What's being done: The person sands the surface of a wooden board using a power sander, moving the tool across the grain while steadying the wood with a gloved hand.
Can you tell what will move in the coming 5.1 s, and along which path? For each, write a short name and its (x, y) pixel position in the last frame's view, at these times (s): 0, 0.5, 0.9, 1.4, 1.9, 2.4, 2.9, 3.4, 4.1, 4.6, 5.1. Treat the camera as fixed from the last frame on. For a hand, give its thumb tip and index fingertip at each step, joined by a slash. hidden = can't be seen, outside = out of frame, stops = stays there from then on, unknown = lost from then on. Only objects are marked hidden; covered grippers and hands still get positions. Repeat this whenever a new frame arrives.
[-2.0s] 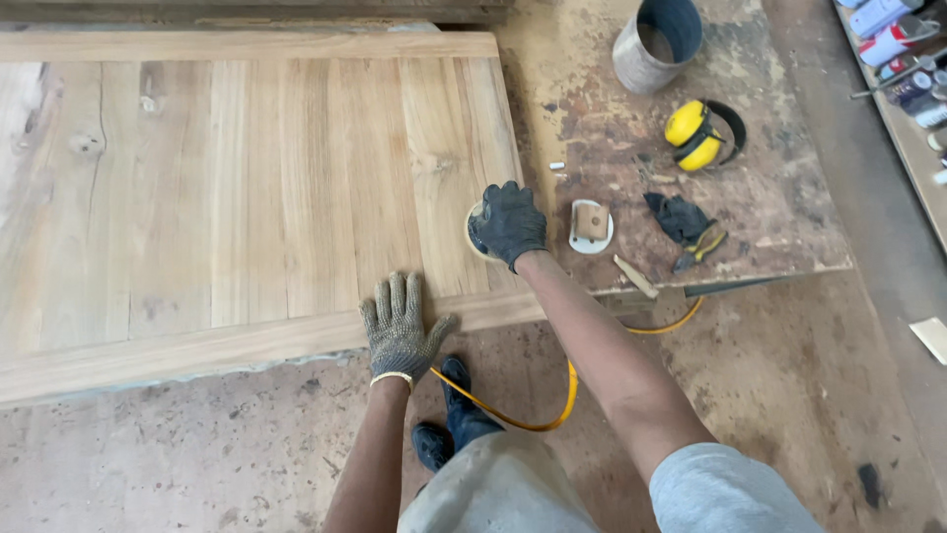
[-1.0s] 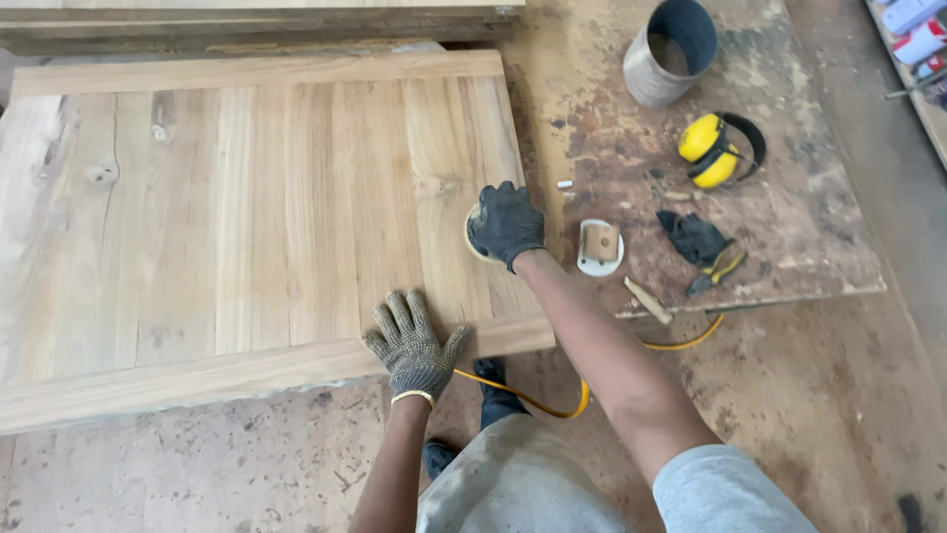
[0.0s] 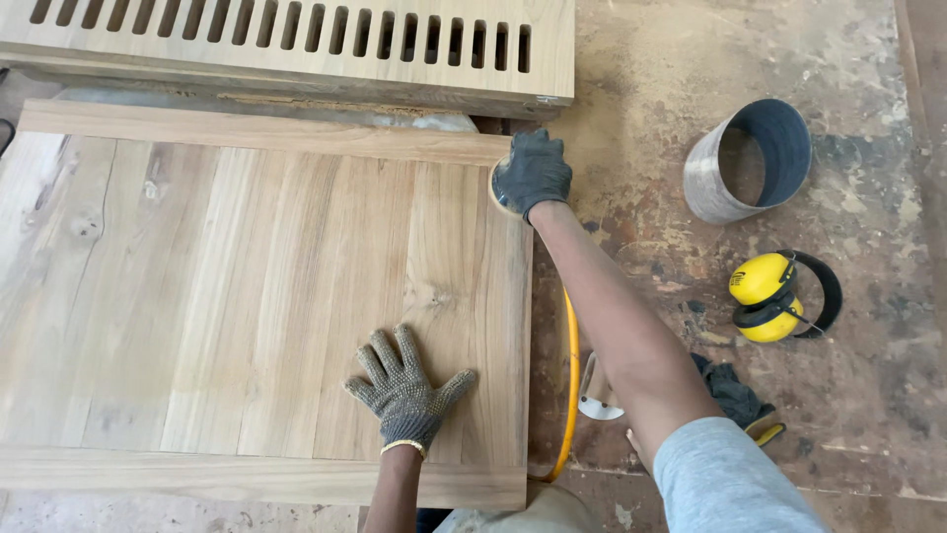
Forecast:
round pneumatic orbital sander: (518, 184) (502, 172) (482, 175) (454, 231) (435, 323) (454, 388) (468, 399) (455, 479) (509, 284) (514, 198) (499, 197)
orange air hose: (573, 392) (573, 392) (573, 392) (573, 392) (527, 500) outside outside outside (497, 504) (512, 436) (537, 455)
left hand: (472, 376)/(398, 329) (474, 375)/(398, 328) (467, 374)/(400, 331) (545, 444)/(535, 422) outside/(499, 487) outside outside outside (433, 464)/(431, 436) (467, 430)/(449, 405) (451, 403)/(391, 350)
right hand: (502, 167)/(518, 154) (484, 157)/(498, 141) (464, 157)/(476, 142) (437, 217)/(446, 199) (421, 307)/(431, 294) (437, 370)/(452, 355) (458, 378)/(473, 364) (436, 467)/(455, 464) (485, 275)/(496, 248) (496, 185)/(509, 163) (477, 185)/(488, 163)

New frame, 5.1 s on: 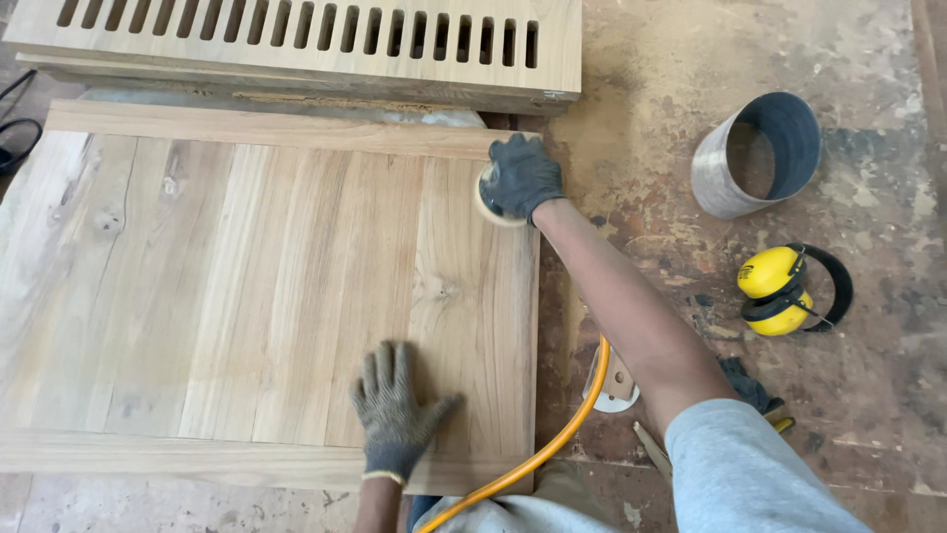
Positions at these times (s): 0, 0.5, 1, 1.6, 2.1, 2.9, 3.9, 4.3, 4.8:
round pneumatic orbital sander: (506, 194) (516, 236) (517, 197) (516, 234) (511, 308) (493, 441) (513, 423) (479, 439) (463, 406)
left hand: (459, 396)/(400, 344) (460, 335)/(408, 271) (474, 321)/(416, 258) (461, 335)/(420, 269) (465, 380)/(422, 307) (424, 506)/(423, 421) (404, 515)/(396, 439) (404, 516)/(394, 439) (397, 503)/(378, 441)
right hand: (485, 182)/(496, 161) (498, 228)/(515, 211) (500, 193)/(516, 173) (499, 235)/(511, 210) (493, 305)/(505, 285) (473, 443)/(495, 426) (492, 414)/(518, 402) (459, 427)/(484, 420) (438, 399)/(462, 385)

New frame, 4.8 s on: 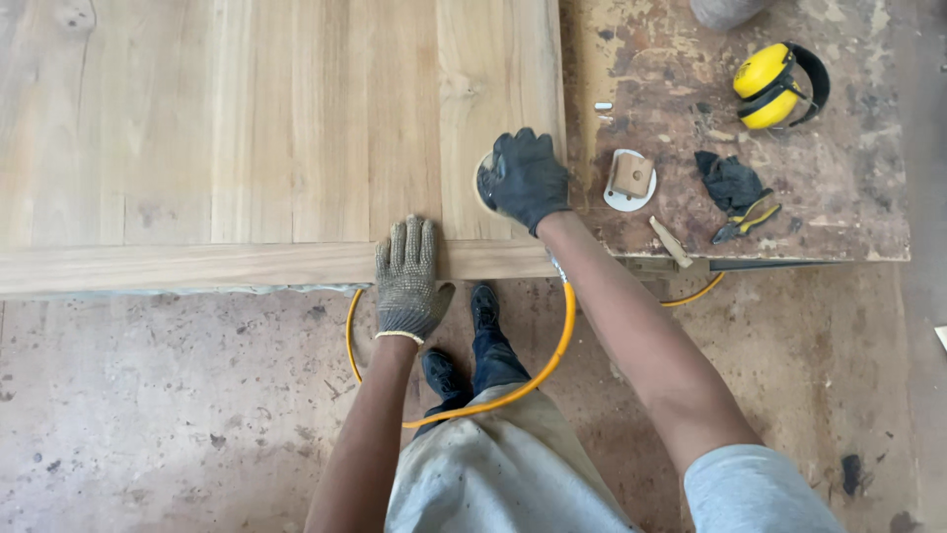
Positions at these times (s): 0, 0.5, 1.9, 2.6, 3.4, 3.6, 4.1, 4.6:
round pneumatic orbital sander: (507, 184) (474, 190) (545, 146) outside outside outside outside outside
left hand: (449, 289)/(428, 224) (417, 290)/(382, 242) (495, 243)/(459, 188) (495, 221)/(441, 152) (492, 164)/(423, 108) (493, 166)/(423, 110) (492, 162)/(422, 107) (498, 142)/(424, 97)
right hand: (483, 179)/(505, 163) (449, 192)/(469, 176) (526, 133)/(549, 123) outside outside outside outside outside

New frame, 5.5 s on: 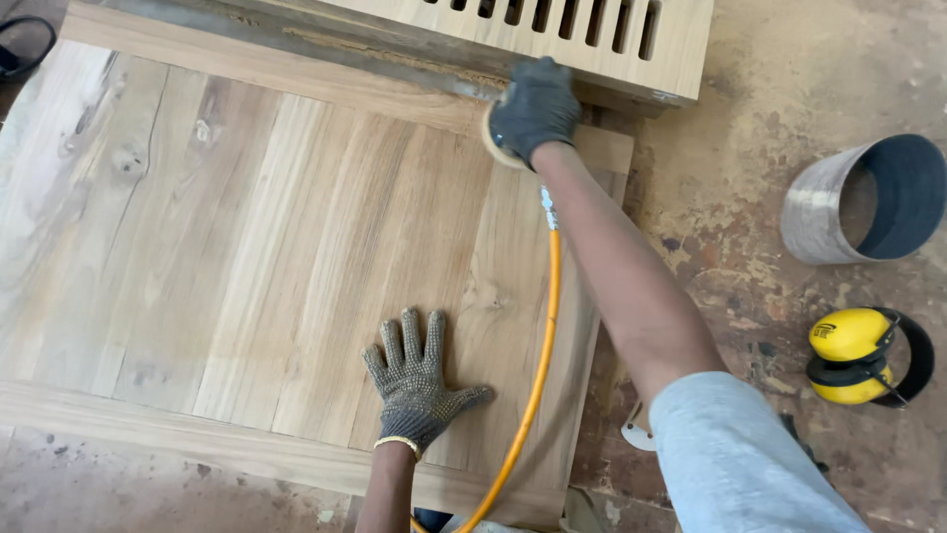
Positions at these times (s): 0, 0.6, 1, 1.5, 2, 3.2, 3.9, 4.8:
round pneumatic orbital sander: (515, 132) (590, 144) (542, 140) (589, 147) (585, 228) (615, 142) (514, 120) (352, 92)
left hand: (492, 395)/(435, 316) (490, 395)/(435, 316) (491, 394)/(436, 315) (490, 394)/(436, 316) (491, 395)/(437, 318) (488, 393)/(437, 316) (478, 391)/(433, 315) (273, 269)/(207, 202)
right hand: (507, 97)/(522, 89) (576, 113)/(602, 101) (534, 107)/(551, 102) (575, 114)/(600, 102) (571, 211)/(596, 199) (602, 116)/(631, 108) (499, 96)/(517, 81) (339, 72)/(351, 53)

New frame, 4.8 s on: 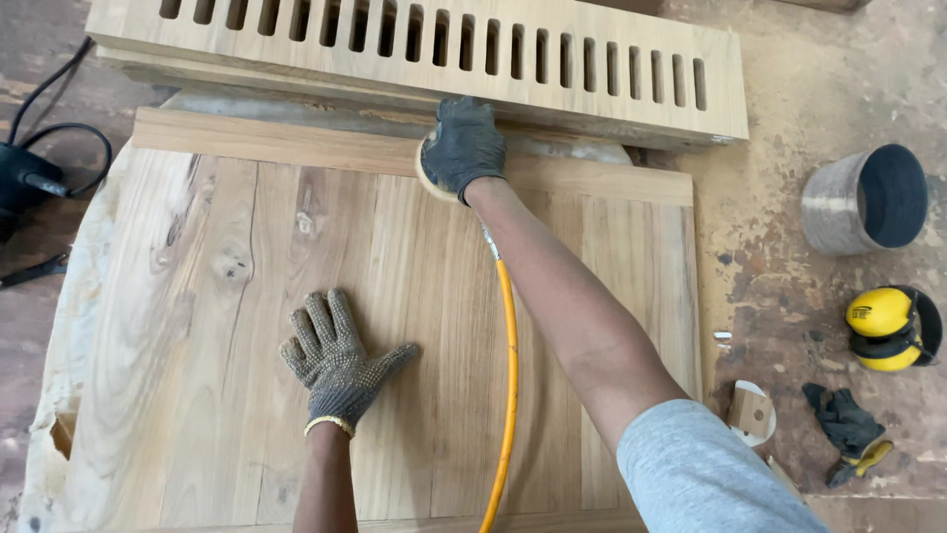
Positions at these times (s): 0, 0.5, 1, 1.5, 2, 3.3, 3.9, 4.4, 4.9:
round pneumatic orbital sander: (447, 164) (564, 166) (496, 164) (590, 167) (586, 174) (677, 185) (646, 212) (608, 261) (602, 250)
right hand: (435, 148)/(445, 129) (546, 144)/(575, 131) (489, 146)/(508, 118) (579, 133)/(607, 138) (583, 143)/(607, 144) (668, 158)/(694, 153) (640, 184)/(659, 184) (596, 247)/(618, 249) (589, 230)/(612, 233)

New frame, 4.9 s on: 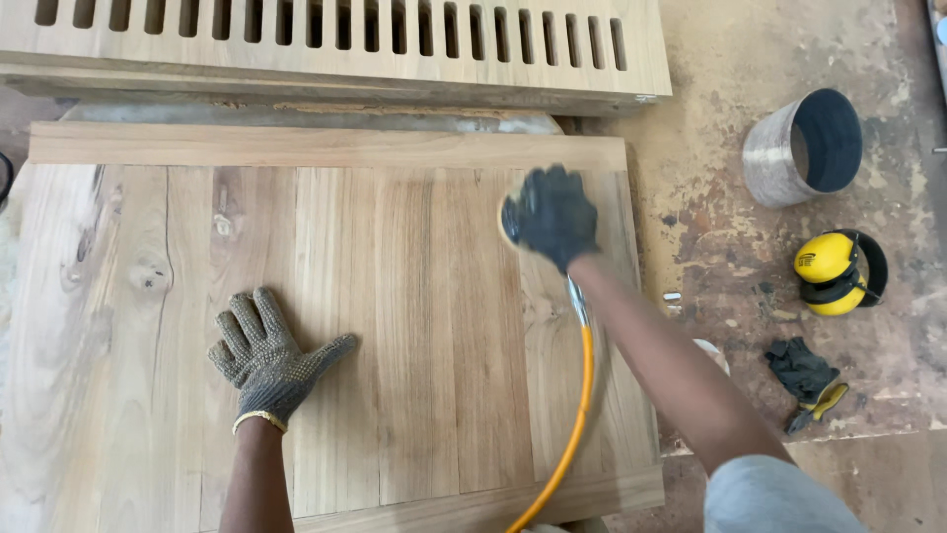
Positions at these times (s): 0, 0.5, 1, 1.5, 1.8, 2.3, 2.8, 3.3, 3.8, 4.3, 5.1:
round pneumatic orbital sander: (531, 221) (504, 169) (513, 183) (495, 246) (487, 169) (445, 189) (415, 204) (412, 244) (443, 222) (408, 171) (412, 240)
left hand: (357, 336)/(258, 291) (352, 342)/(257, 290) (358, 338)/(259, 290) (357, 335)/(259, 290) (356, 336)/(258, 290) (357, 337)/(258, 291) (355, 341)/(259, 292) (328, 249)/(256, 215) (357, 218)/(268, 171) (364, 235)/(269, 173) (359, 246)/(267, 172)
right hand: (515, 202)/(540, 203) (492, 146)/(504, 127) (500, 165)/(520, 162) (478, 233)/(503, 234) (468, 154)/(494, 134) (427, 175)/(446, 160) (398, 189)/(416, 179) (389, 231)/(413, 224) (424, 206)/(447, 198) (388, 152)/(399, 135) (388, 223)/(410, 219)

